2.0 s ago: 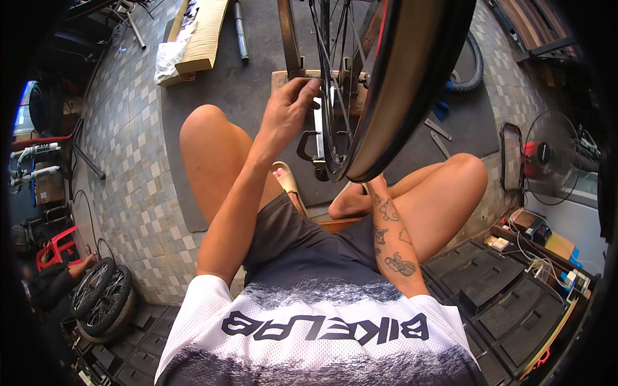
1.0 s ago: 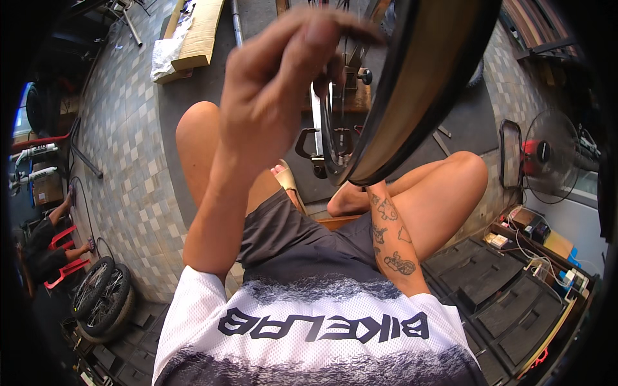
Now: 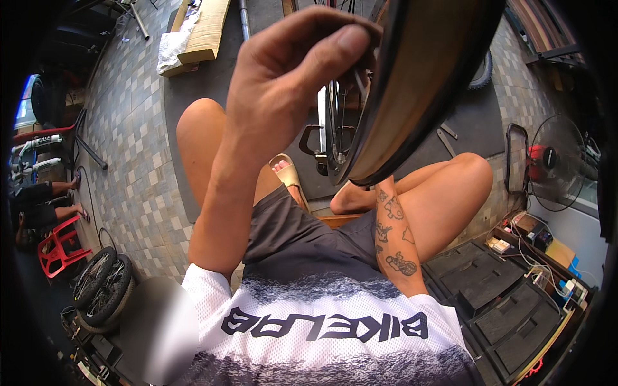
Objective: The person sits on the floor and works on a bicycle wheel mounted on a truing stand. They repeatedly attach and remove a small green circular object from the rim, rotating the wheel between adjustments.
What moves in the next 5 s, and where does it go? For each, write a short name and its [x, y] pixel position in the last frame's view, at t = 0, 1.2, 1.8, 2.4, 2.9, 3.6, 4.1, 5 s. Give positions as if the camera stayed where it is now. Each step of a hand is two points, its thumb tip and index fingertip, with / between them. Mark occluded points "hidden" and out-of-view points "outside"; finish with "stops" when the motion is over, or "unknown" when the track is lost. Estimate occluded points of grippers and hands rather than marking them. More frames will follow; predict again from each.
black spoked bicycle wheel: [406, 75] [227, 36] [396, 61] [422, 64] [420, 70] [235, 58] [214, 56] [208, 59]
small green ring-shaped spoke wrench: hidden [360, 124] [364, 127] [367, 130] [363, 123] [355, 108] [348, 106] [342, 99]
left hand: [353, 43]/[370, 41] [300, 70]/[310, 69] [352, 87]/[348, 84] [358, 90]/[350, 85] [354, 29]/[371, 70] [336, 91]/[339, 90] [340, 70]/[336, 56] [333, 76]/[334, 66]
right hand: [354, 151]/[354, 149] [359, 123]/[360, 124] [365, 128]/[364, 127] [366, 133]/[367, 133] [365, 132]/[365, 131] [355, 114]/[358, 110] [349, 113]/[352, 108] [340, 109]/[342, 106]

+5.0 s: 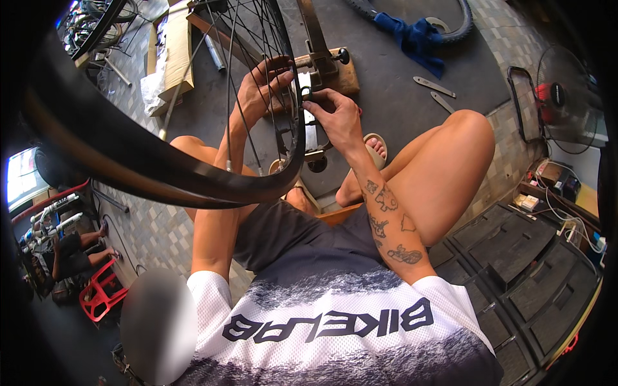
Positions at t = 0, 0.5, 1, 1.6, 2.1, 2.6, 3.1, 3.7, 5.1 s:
black spoked bicycle wheel: [169, 101] [175, 93] [167, 102] [174, 104] [364, 54] [176, 100] [171, 94] [173, 95] [169, 102]
left hand: [289, 75]/[290, 63] [288, 78]/[290, 67] [270, 81]/[279, 75] [295, 92]/[294, 78] [300, 85]/[291, 65] [292, 90]/[291, 79] [286, 89]/[288, 83] [279, 92]/[289, 85] [294, 110]/[285, 103]
right hand: [306, 104]/[310, 100] [303, 106]/[305, 99] [312, 99]/[315, 95] [312, 103]/[313, 99] [320, 102]/[318, 95] [309, 105]/[311, 99] [299, 104]/[301, 99] [295, 111]/[299, 99] [302, 116]/[283, 127]

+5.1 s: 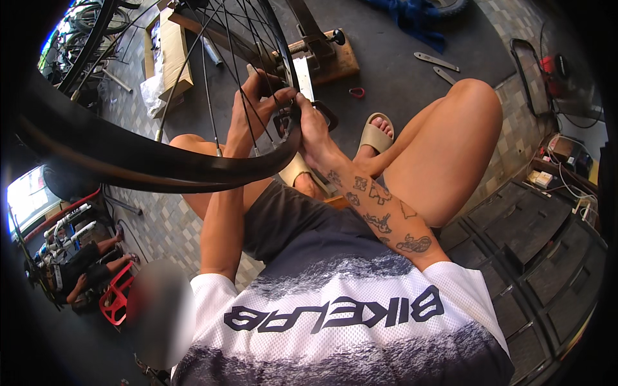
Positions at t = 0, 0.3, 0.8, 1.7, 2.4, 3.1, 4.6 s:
black spoked bicycle wheel: [164, 96] [164, 90] [166, 85] [175, 87] [171, 89] [172, 90] [337, 14]
small green ring-shaped spoke wrench: hidden [302, 84] [290, 68] [290, 82] hidden hidden hidden
left hand: [289, 90]/[281, 84] [293, 85]/[279, 82] [276, 68]/[277, 60] [279, 56]/[282, 51] [290, 83]/[286, 83] [293, 85]/[288, 85] [283, 65]/[284, 52]
right hand: [299, 95]/[281, 108] [303, 84]/[312, 87] [291, 63]/[300, 66] [293, 92]/[297, 82] [308, 91]/[284, 113] [303, 92]/[286, 101] [298, 81]/[302, 86]

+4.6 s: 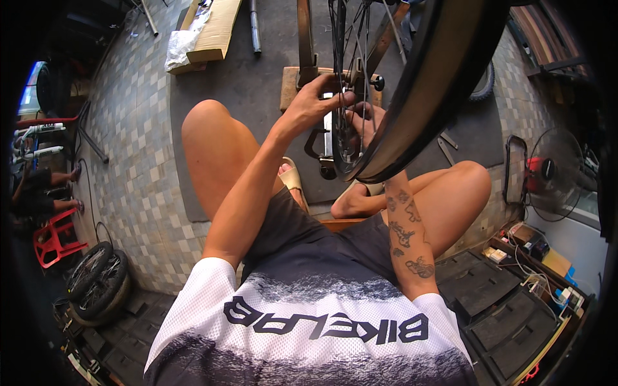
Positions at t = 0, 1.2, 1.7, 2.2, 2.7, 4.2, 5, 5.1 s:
black spoked bicycle wheel: [410, 77] [404, 75] [401, 78] [407, 80] [412, 81] [263, 56] [243, 47] [243, 45]
small green ring-shaped spoke wrench: hidden hidden hidden hidden hidden [368, 123] [345, 112] [344, 113]
left hand: [349, 94]/[346, 81] [345, 101]/[326, 86] [320, 87]/[312, 84] [335, 78]/[342, 83] [289, 50]/[315, 64] [332, 80]/[335, 78] [341, 100]/[339, 94] [342, 100]/[341, 94]
right hand: [348, 112]/[346, 117] [374, 113]/[375, 119] [379, 122]/[382, 127] [378, 124]/[378, 128] [374, 126]/[378, 133] [368, 121]/[373, 126] [341, 120]/[345, 118] [342, 120]/[345, 120]

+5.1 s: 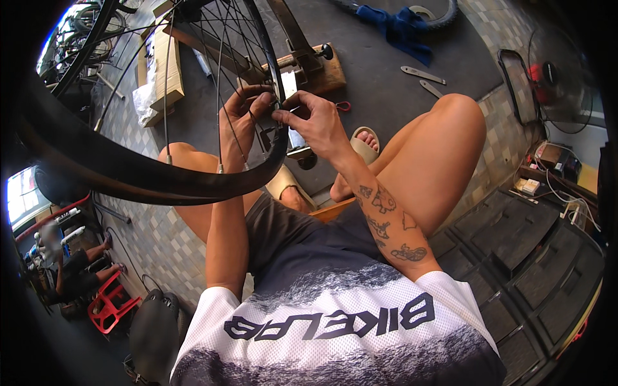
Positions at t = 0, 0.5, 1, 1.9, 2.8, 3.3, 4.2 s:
black spoked bicycle wheel: [154, 101] [156, 108] [154, 105] [204, 94] [342, 41] [340, 42] [323, 48]
left hand: [268, 95]/[268, 89] [272, 101]/[278, 102] [249, 88]/[246, 78] [263, 91]/[266, 74] [266, 86]/[268, 71] [265, 89]/[269, 76] [255, 106]/[264, 93]
right hand: [275, 115]/[285, 111] [269, 120]/[278, 111] [275, 123]/[284, 115] [282, 110]/[282, 99] [279, 104]/[279, 103] [287, 106]/[290, 105] [279, 100]/[280, 94]

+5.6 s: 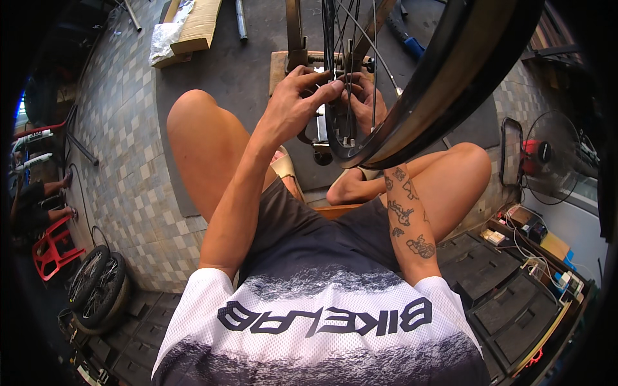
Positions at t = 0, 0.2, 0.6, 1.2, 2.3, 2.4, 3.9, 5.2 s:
black spoked bicycle wheel: [423, 72] [418, 75] [404, 74] [416, 75] [418, 78] [418, 78] [393, 61] [387, 55]
left hand: [334, 86]/[338, 87] [335, 86]/[335, 89] [334, 84]/[335, 87] [340, 84]/[332, 81] [329, 86]/[337, 88] [331, 87]/[336, 86] [331, 60]/[333, 65] [326, 70]/[342, 81]
right hand: [340, 89]/[339, 86] [332, 97]/[336, 89] [322, 94]/[333, 85] [327, 88]/[331, 80] [332, 103]/[339, 93] [332, 106]/[338, 96] [366, 106]/[362, 105] [385, 104]/[372, 102]

